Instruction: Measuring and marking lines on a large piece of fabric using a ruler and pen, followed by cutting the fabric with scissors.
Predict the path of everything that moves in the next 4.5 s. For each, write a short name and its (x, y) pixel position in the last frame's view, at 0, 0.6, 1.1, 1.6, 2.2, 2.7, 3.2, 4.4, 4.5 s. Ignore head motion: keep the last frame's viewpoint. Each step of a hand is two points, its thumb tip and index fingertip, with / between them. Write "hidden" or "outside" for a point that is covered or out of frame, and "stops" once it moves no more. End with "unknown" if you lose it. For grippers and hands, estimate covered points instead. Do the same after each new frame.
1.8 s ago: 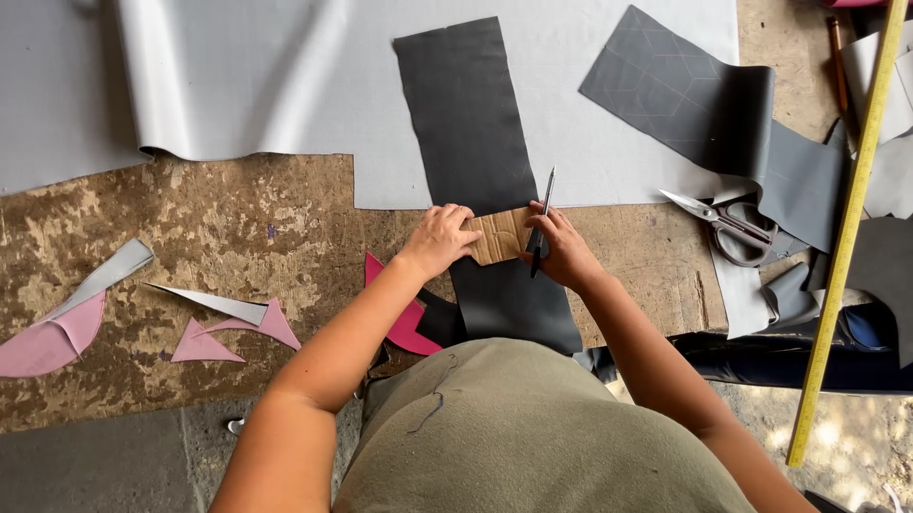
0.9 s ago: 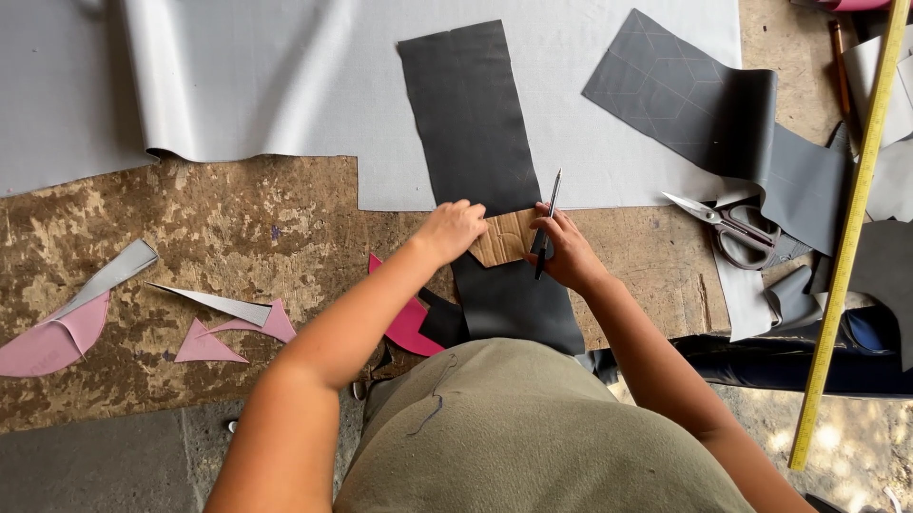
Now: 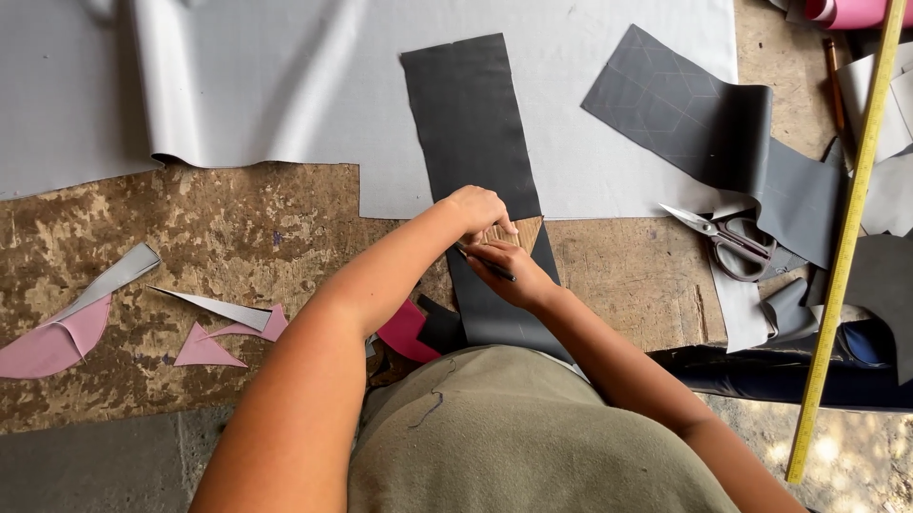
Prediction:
trapezoid cardboard template: (504, 241) (501, 245) (495, 249) (509, 251) (509, 285) (479, 283) (501, 260) stops
black-capped ballpoint pen: (485, 264) (520, 283) (584, 240) (558, 287) (546, 271) (512, 264) (553, 251) stops
left hand: (467, 248)/(507, 237) (494, 228)/(511, 238) (464, 247)/(503, 233) (502, 244)/(504, 239) (443, 218)/(446, 202) (450, 245)/(459, 237) (457, 292)/(464, 275) (460, 283)/(464, 276) (460, 283)/(464, 276)
right hand: (470, 260)/(462, 253) (505, 281)/(500, 279) (570, 233)/(564, 232) (545, 281)/(541, 279) (512, 307)/(529, 287) (481, 300)/(496, 276) (521, 281)/(537, 266) (526, 269)/(538, 261) (526, 269)/(538, 260)

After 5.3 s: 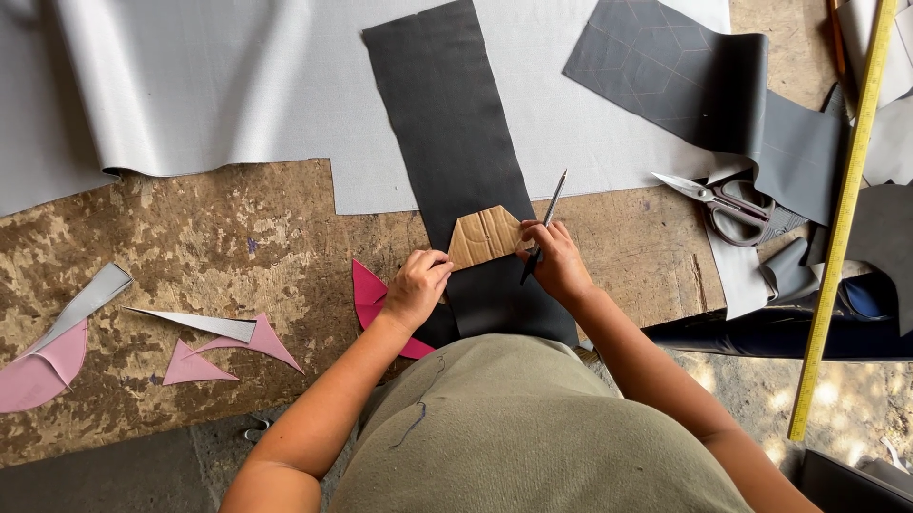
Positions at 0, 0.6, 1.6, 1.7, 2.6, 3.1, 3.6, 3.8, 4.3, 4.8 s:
trapezoid cardboard template: (485, 237) (488, 235) (480, 249) (484, 242) (488, 235) (479, 234) (485, 232) (548, 238) (601, 243) (601, 243)
black-capped ballpoint pen: (544, 227) (545, 226) (461, 232) (455, 232) (565, 240) (532, 229) (525, 219) (629, 225) (772, 134) (800, 139)
black leather strip: (462, 168) (462, 168) (462, 168) (462, 168) (462, 168) (462, 168) (459, 179) (462, 193) (505, 199) (609, 161)
dark gray leather piece with traced outlines: (719, 94) (719, 94) (719, 94) (719, 94) (719, 94) (719, 94) (719, 94) (719, 94) (733, 88) (781, 97)
left hand: (448, 272)/(452, 266) (459, 269)/(462, 261) (505, 279)/(503, 254) (501, 276)/(500, 259) (501, 276)/(499, 254) (448, 273)/(459, 264) (462, 282)/(438, 279) (456, 261)/(454, 275) (478, 172)/(466, 158) (668, 144)/(681, 149)
right hand: (517, 253)/(526, 240) (517, 253)/(526, 240) (439, 239)/(446, 241) (437, 243)/(443, 244) (541, 228)/(551, 240) (497, 272)/(482, 218) (510, 259)/(492, 210) (574, 262)/(577, 200) (727, 141)/(732, 124) (740, 174)/(761, 162)

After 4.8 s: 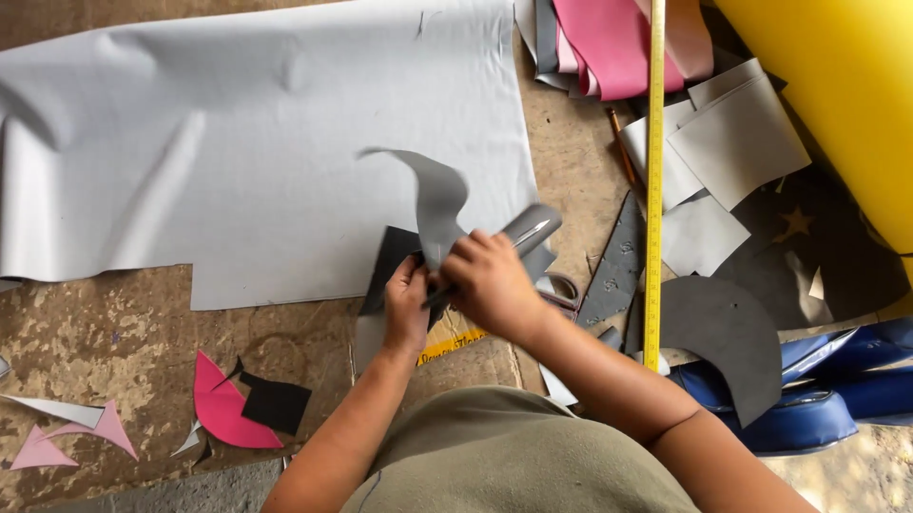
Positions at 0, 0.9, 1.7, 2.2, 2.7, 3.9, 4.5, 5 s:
trapezoid cardboard template: (452, 339) (452, 339) (452, 339) (452, 339) (456, 344) (587, 144) stops
black-capped ballpoint pen: (488, 259) (556, 234) (558, 284) (559, 304) (480, 322) (641, 361) (623, 309) (577, 307)
black leather strip: (399, 271) (471, 273) (604, 21) (598, 45) stops
dark gray leather piece with traced outlines: (464, 228) (442, 261) (622, 22) (613, 46) stops
large light gray fabric sheet: (242, 154) (242, 154) (242, 154) (242, 154) (322, 159) (297, 182) (266, 215) (275, 222)
long yellow ruler: (653, 214) (653, 214) (653, 214) (653, 214) hidden (649, 198) (620, 222) (489, 230)
purple-handled scissors: (556, 295) (556, 295) (556, 295) (524, 274) (546, 298) stops
left hand: (423, 260)/(433, 264) (496, 276)/(485, 258) (420, 298)/(404, 282) (404, 309)/(402, 288) (387, 301)/(388, 279) (374, 298)/(370, 302) (370, 339)/(383, 339) (392, 367)/(394, 373)
right hand: (450, 287)/(451, 278) (509, 277)/(504, 221) (633, 79)/(638, 66) (527, 327)/(524, 287) (487, 358)/(457, 307) (602, 318)/(647, 312) (602, 310)/(632, 302) (556, 314)/(560, 294)

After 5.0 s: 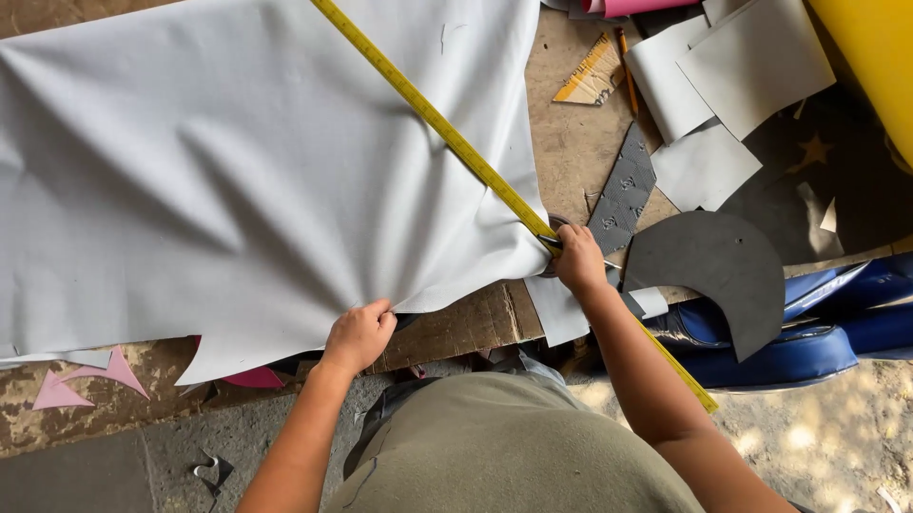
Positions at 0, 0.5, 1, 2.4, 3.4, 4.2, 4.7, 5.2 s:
black-capped ballpoint pen: (578, 254) (670, 243) (477, 329) (48, 393) hidden (182, 344) (91, 276) (91, 276)
large light gray fabric sheet: (257, 171) (244, 226) (219, 266) (112, 235) (139, 235) (121, 253) (135, 244) (186, 218)
long yellow ruler: (485, 174) (604, 174) (374, 197) (24, 322) (24, 322) (82, 338) outside outside
left hand: (386, 317)/(389, 323) (434, 369)/(446, 365) (33, 395)/(33, 401) outside outside outside outside outside
right hand: (557, 262)/(560, 241) (640, 223)/(660, 212) (494, 292)/(505, 289) (131, 375)/(127, 354) outside (240, 326)/(254, 304) (176, 264)/(181, 238) (212, 91)/(211, 34)

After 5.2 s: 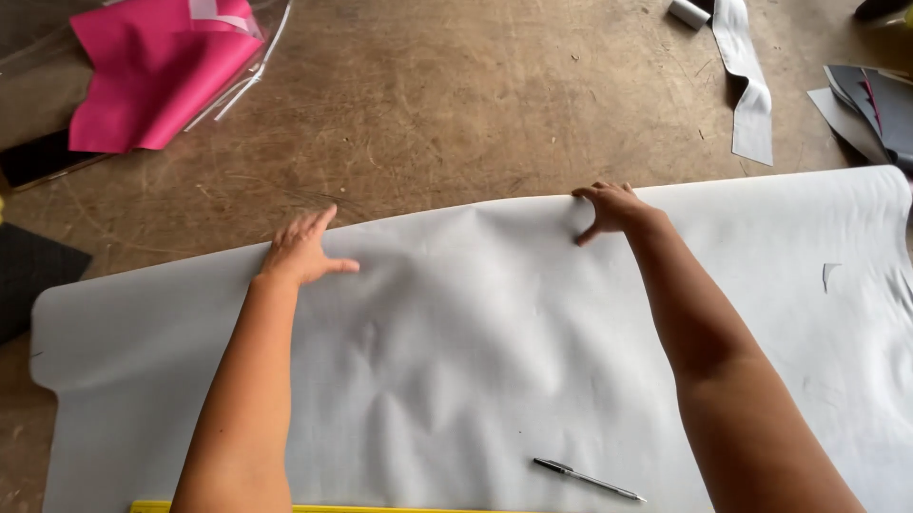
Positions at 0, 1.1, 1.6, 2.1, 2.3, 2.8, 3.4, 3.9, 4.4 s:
large light gray fabric sheet: (485, 363) (492, 429) (493, 434) (498, 453) (486, 411) (468, 294) (485, 326) (483, 330) (499, 349)
left hand: (354, 264)/(329, 214) (362, 417)/(390, 398) (376, 478)/(373, 454) outside/(343, 474) (318, 373)/(312, 385) (163, 376)/(127, 349) outside outside outside
right hand: (573, 245)/(572, 189) (697, 361)/(691, 320) (741, 335)/(712, 320) (773, 387)/(749, 351) unknown

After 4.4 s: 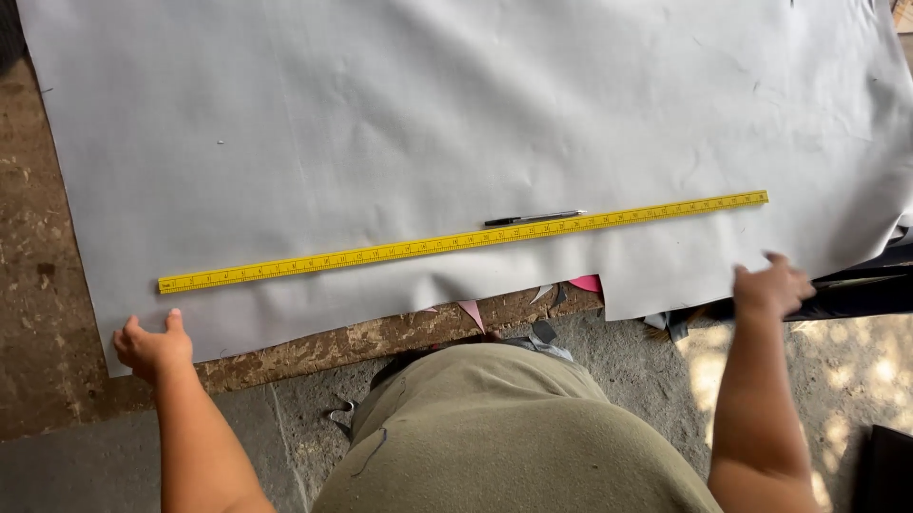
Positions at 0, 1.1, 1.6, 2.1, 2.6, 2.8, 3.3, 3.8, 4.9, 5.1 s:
black-capped ballpoint pen: (534, 218) (521, 261) (419, 271) (487, 350) (550, 275) (570, 264) (606, 193) (611, 190) (603, 208) (593, 223)
large light gray fabric sheet: (478, 143) (460, 152) (450, 128) (473, 129) (473, 129) (473, 129) (473, 129) (473, 129) (468, 118) (472, 118)
long yellow ruler: (474, 239) (474, 239) (474, 239) (474, 239) (474, 239) (474, 239) (480, 198) (522, 202) (515, 216) (490, 224)
small pink triangular scrap: (398, 300) (398, 300) (383, 293) (445, 352) hidden hidden hidden hidden hidden hidden
pointed gray fabric sliver: hidden hidden (381, 257) (443, 330) (498, 345) stops
pink half-moon scrap: (260, 304) (260, 304) (260, 304) (197, 330) (208, 329) (218, 326) (239, 339) (237, 350) hidden hidden
left hand: (170, 311)/(134, 319) (345, 298)/(346, 287) (323, 210)/(319, 207) (311, 297)/(295, 286) (318, 281)/(301, 267) (321, 279)/(307, 265) (317, 300)/(308, 287) (310, 298)/(293, 284) (174, 308)/(145, 324) (189, 302)/(165, 319)
right hand: (731, 263)/(759, 254) (484, 282)/(465, 280) (384, 286)/(384, 277) (449, 361)/(450, 357) (500, 275)/(515, 280) (525, 264)/(538, 269) (580, 209)/(588, 195) (593, 220)/(599, 202) (583, 237)/(584, 221) (562, 247)/(564, 227)

